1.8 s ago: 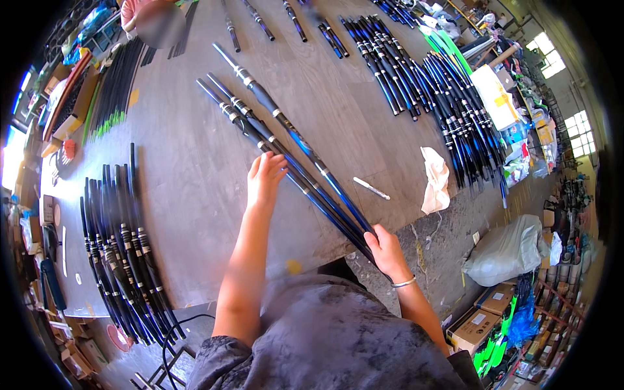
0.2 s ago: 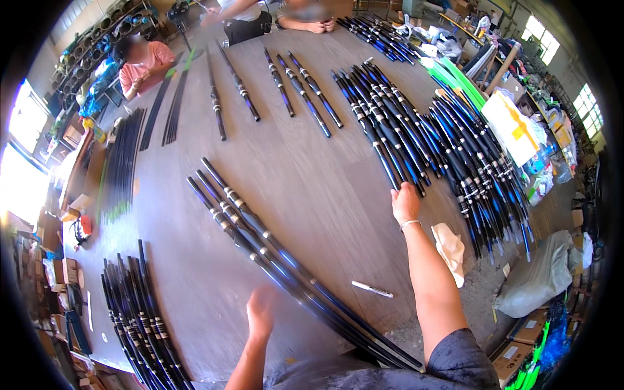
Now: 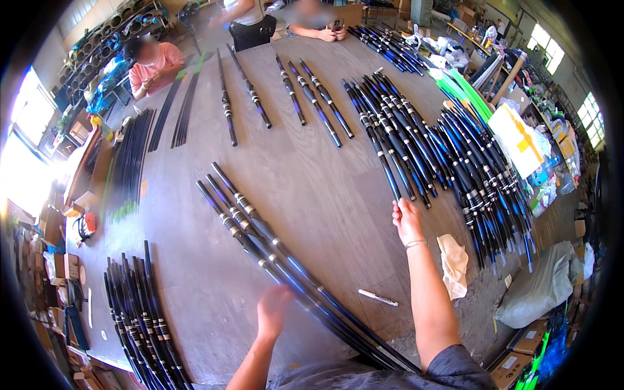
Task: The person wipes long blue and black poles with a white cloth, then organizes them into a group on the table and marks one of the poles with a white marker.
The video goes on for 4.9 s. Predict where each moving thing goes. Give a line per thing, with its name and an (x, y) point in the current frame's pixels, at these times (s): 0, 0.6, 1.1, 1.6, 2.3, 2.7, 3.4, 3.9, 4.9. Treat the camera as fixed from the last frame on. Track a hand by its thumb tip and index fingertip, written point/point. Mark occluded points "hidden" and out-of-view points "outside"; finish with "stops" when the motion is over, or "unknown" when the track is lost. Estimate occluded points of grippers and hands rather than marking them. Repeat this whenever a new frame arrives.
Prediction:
blue and black pole: (375, 144) (308, 215) (260, 299) (264, 273) (298, 279) (318, 265) (313, 284) stops
blue and black pole: hidden hidden hidden hidden hidden (387, 146) (387, 146) (378, 136) (270, 255)
left hand: (285, 293)/(285, 289) (350, 295)/(349, 291) (179, 207)/(196, 220) (206, 204)/(227, 218) (250, 233)/(280, 228) (339, 308)/(335, 297) (338, 312)/(335, 295) (337, 315)/(333, 297) (294, 277)/(301, 283)
right hand: (402, 198)/(394, 204) (351, 311)/(337, 300) (365, 383)/(375, 379) (339, 357)/(352, 343) (383, 355)/(387, 355) (401, 342)/(405, 343) (416, 245)/(423, 242) (392, 186)/(391, 192) (351, 335)/(346, 326)

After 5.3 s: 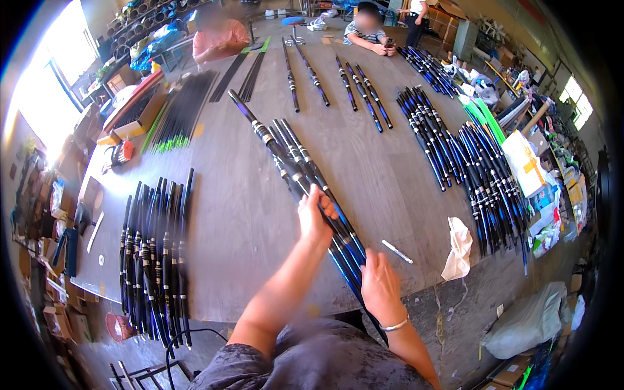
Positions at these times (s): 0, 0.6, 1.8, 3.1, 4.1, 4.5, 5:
blue and black pole: (348, 223) (348, 223) (348, 223) (348, 223) (349, 226) (342, 223) (334, 225)
blue and black pole: (307, 190) (294, 215) (326, 214) (362, 220) (357, 221) stops
left hand: (314, 184)/(319, 195) (245, 142)/(257, 157) (282, 168)/(299, 170) (376, 299)/(381, 269) (348, 230)/(364, 235) (361, 240)/(361, 234) (349, 237)/(356, 236)
right hand: (365, 269)/(372, 254) (349, 313)/(365, 301) (386, 303)/(390, 305) (400, 295)/(410, 285) (403, 311)/(408, 308) stops

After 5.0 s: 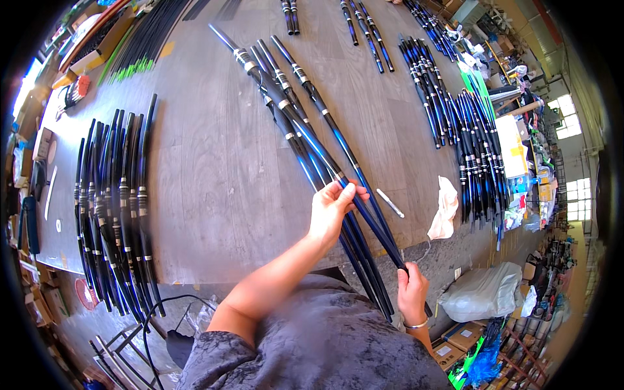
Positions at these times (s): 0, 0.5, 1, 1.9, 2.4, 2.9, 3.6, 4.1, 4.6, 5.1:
blue and black pole: (331, 168) (326, 170) (320, 171) (325, 170) (355, 166) (367, 161) (362, 163) (359, 165) stops
left hand: (351, 184)/(357, 184) (321, 175)/(354, 182) (326, 178)/(350, 183) (312, 173)/(349, 182) (326, 201)/(328, 196) (374, 243)/(385, 215) (367, 247)/(373, 220) stops
right hand: (399, 271)/(404, 267) (411, 266)/(416, 262) (415, 264)/(420, 259) (403, 269)/(407, 266) (402, 262)/(406, 260) (406, 251)/(409, 249) (400, 247)/(404, 246) (396, 246)/(396, 248) (395, 245)/(399, 245) (396, 235)/(403, 234)

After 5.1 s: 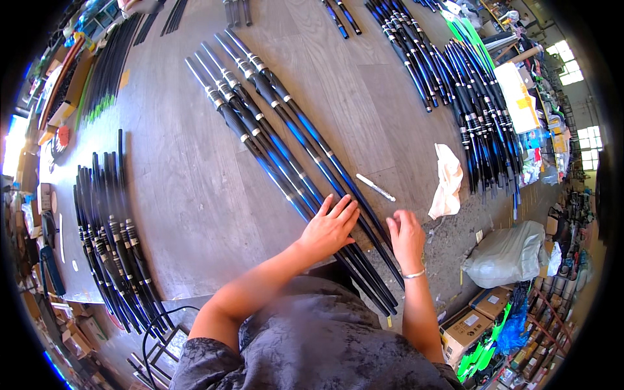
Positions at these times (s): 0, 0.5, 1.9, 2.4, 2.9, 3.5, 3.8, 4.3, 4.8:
white marker: (375, 187) hidden (365, 167) (353, 169) (353, 169) (356, 169) (345, 177) stops
white marker cap: hidden hidden (357, 228) (272, 218) (231, 202) stops
left hand: (353, 240)/(357, 211) (338, 213)/(348, 185) (357, 233)/(348, 225) (270, 221)/(265, 221) (232, 206)/(229, 204) stops
right hand: (390, 221)/(397, 219) (375, 213)/(380, 209) (356, 161)/(358, 159) (344, 162)/(348, 164) (345, 162)/(348, 163) (348, 161)/(351, 162) (336, 172)/(342, 172) stops

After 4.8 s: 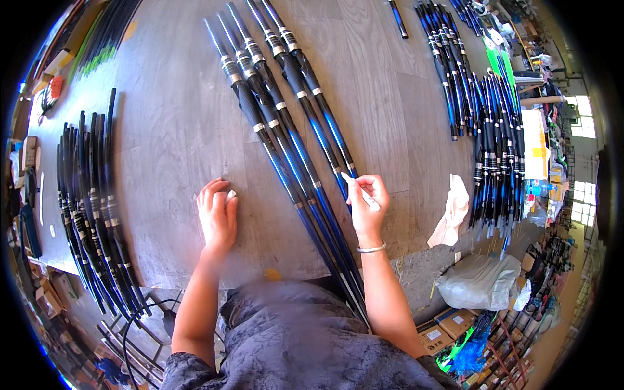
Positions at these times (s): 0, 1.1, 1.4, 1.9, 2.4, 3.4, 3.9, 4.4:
white marker: (361, 191) (341, 204) (345, 219) (349, 220) (359, 226) (336, 220) stops
white marker cap: (232, 194) (232, 193) (235, 193) (340, 50) outside (198, 164) (199, 164) hidden
left hand: (231, 199)/(227, 198) (233, 196)/(229, 198) (233, 200)/(228, 189) (335, 52)/(322, 52) outside (200, 168)/(197, 170) (200, 168)/(198, 170) unknown
right hand: (350, 182)/(356, 184) (331, 195)/(337, 197) (336, 210)/(340, 212) (342, 211)/(347, 213) (352, 219)/(359, 218) (325, 209)/(331, 212) stops

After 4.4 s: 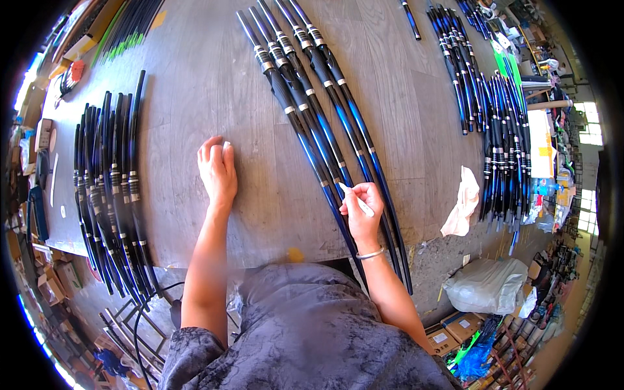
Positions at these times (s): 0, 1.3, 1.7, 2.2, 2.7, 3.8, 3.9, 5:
white marker: (357, 200) (346, 202) (346, 201) (367, 200) (369, 217) (436, 189) (434, 189) (440, 211)
white marker cap: hidden (227, 145) (227, 144) (317, 184) (331, 204) hidden hidden hidden
right hand: (347, 189)/(353, 194) (337, 192)/(343, 195) (337, 192)/(342, 194) (369, 194)/(362, 190) (362, 210)/(365, 209) (430, 194)/(436, 193) (430, 196)/(437, 194) (414, 243)/(426, 240)

